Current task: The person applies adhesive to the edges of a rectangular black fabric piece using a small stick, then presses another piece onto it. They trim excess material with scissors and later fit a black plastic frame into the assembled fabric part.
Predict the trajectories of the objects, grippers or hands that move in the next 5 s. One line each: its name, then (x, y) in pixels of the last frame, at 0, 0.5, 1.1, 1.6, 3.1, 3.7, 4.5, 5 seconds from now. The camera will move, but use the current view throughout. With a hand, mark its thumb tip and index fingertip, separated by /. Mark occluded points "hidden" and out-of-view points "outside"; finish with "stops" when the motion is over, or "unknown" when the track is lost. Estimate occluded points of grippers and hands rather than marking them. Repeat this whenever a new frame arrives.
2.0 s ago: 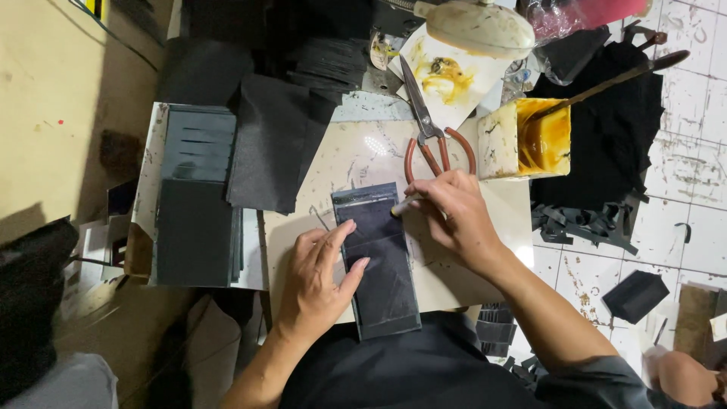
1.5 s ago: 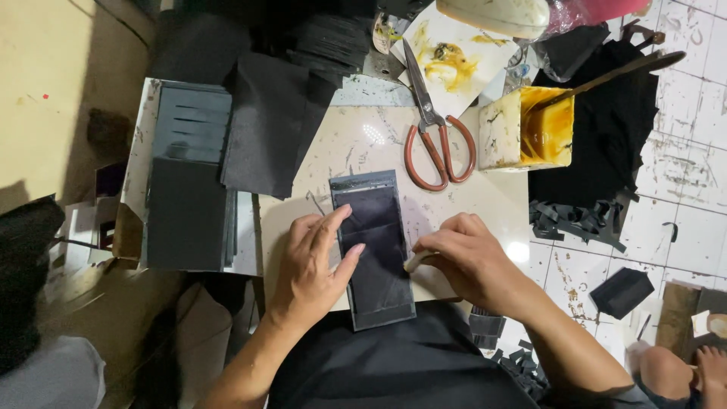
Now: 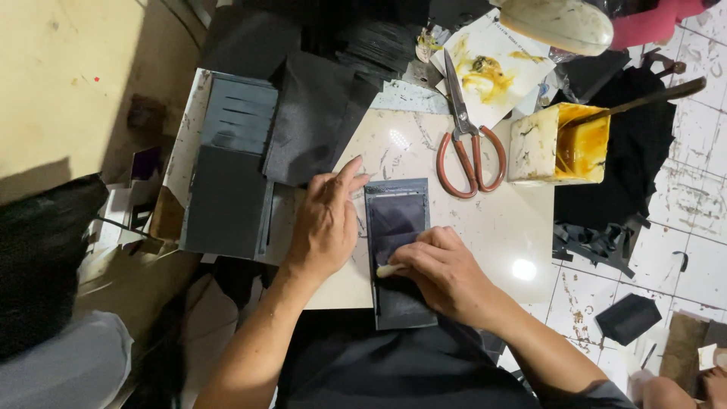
small white glue applicator stick: (391, 270) (409, 194) (418, 191) (425, 190) (461, 144) stops
left hand: (348, 197)/(365, 155) (374, 214)/(362, 156) (388, 226)/(369, 161) (389, 224)/(368, 159) (398, 321)/(405, 304) (386, 232)/(376, 216) (388, 212)/(374, 225) (386, 213)/(371, 225)
right hand: (396, 260)/(389, 261) (422, 189)/(411, 186) (400, 182)/(387, 181) (433, 178)/(420, 176) (470, 235)/(471, 208) (435, 228)/(462, 181) (419, 201)/(455, 157) (419, 201)/(460, 158)

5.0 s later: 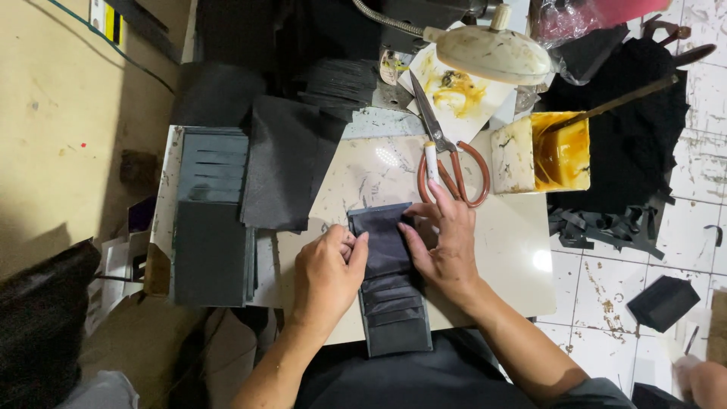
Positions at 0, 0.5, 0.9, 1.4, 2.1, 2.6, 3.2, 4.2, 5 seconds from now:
left hand: (367, 240)/(354, 253) (379, 256)/(367, 228) (377, 259)/(364, 231) (372, 255)/(362, 231) (374, 241)/(382, 218) (342, 227)/(362, 198) (405, 251)/(399, 208) (325, 309)/(315, 287) (393, 278)/(365, 239)
right hand: (399, 224)/(432, 179) (402, 222)/(427, 177) (402, 225)/(420, 165) (386, 204)/(412, 142) (380, 210)/(406, 148) (363, 215)/(370, 165) (411, 205)/(428, 149) (333, 240)/(338, 178) (464, 234)/(425, 157)

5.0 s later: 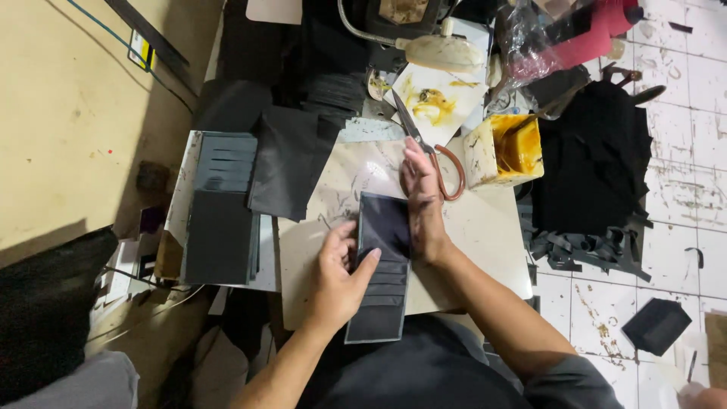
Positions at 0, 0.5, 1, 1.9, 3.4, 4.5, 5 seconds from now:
black wallet panel with card slots: (381, 267) (346, 247) (346, 252) (345, 255) (334, 254) (390, 249) (464, 244)
left hand: (384, 255)/(358, 225) (395, 326)/(391, 281) (418, 333)/(402, 288) (408, 332)/(389, 286) (386, 306)/(383, 280) (386, 270)/(349, 219) (435, 259)/(433, 231)
right hand: (435, 196)/(403, 143) (473, 193)/(487, 149) (396, 267)/(410, 195) (384, 248)/(393, 172) (380, 239)/(369, 213) (450, 286)/(444, 258) (501, 255)/(496, 225)

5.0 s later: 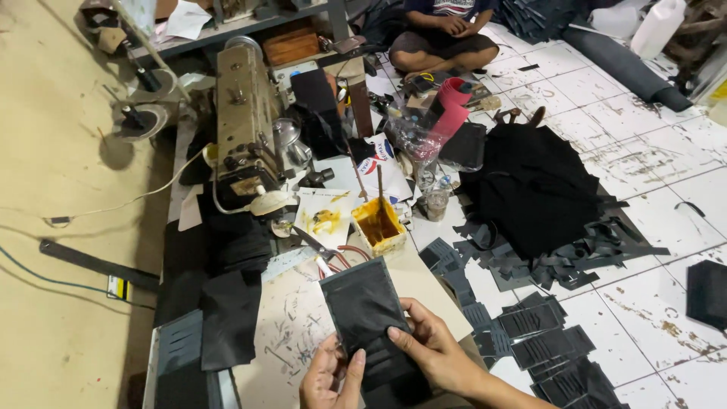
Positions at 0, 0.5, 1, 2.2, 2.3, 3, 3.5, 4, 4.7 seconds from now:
black wallet panel with card slots: (373, 335) (503, 275) (495, 283) (483, 210) (490, 230) (515, 287) (615, 298) (647, 314) (651, 322)
left hand: (361, 360)/(351, 335) (333, 334)/(320, 315) (341, 331)/(339, 331) (317, 338)/(317, 332) (320, 336)/(321, 331) (347, 330)/(347, 321) (346, 327)/(345, 314) (359, 325)/(359, 315) (344, 330)/(339, 325)
right hand: (389, 333)/(378, 309) (524, 274)/(520, 256) (516, 279)/(510, 265) (498, 192)/(488, 184) (506, 210)/(492, 201) (535, 270)/(517, 258) (653, 296)/(637, 280) (684, 319)/(672, 312) (686, 327)/(675, 319)

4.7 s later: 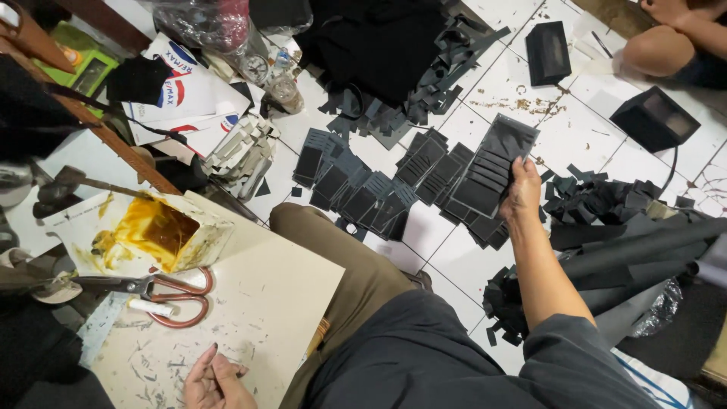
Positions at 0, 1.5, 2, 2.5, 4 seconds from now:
black window frame pieces: hidden hidden outside outside (175, 377)
right hand: (520, 159)/(512, 155) outside outside outside (185, 45)/(184, 50)

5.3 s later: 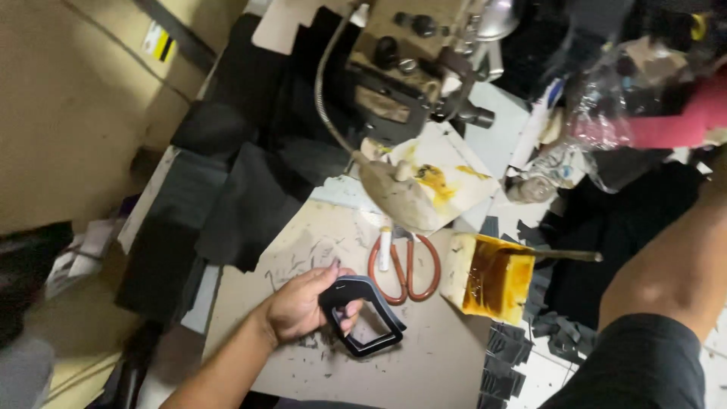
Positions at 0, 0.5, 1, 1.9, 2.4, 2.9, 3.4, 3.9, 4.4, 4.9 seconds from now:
black window frame pieces: (361, 315) (350, 321) (318, 329) (299, 322) (302, 316) (301, 309) (298, 306) (298, 305) (299, 308) (303, 309)
solid black tag-shaped pieces: hidden hidden outside (357, 296) (358, 303) (366, 290) (360, 290) (358, 295) (373, 295) (359, 306)
left hand: (338, 263)/(360, 288) (324, 263)/(342, 291) (304, 270)/(315, 293) (281, 273)/(300, 283) (275, 263)/(305, 269) (288, 277)/(311, 261) (272, 263)/(308, 255) (276, 263)/(308, 257) (287, 291)/(310, 256) (286, 284)/(317, 256)

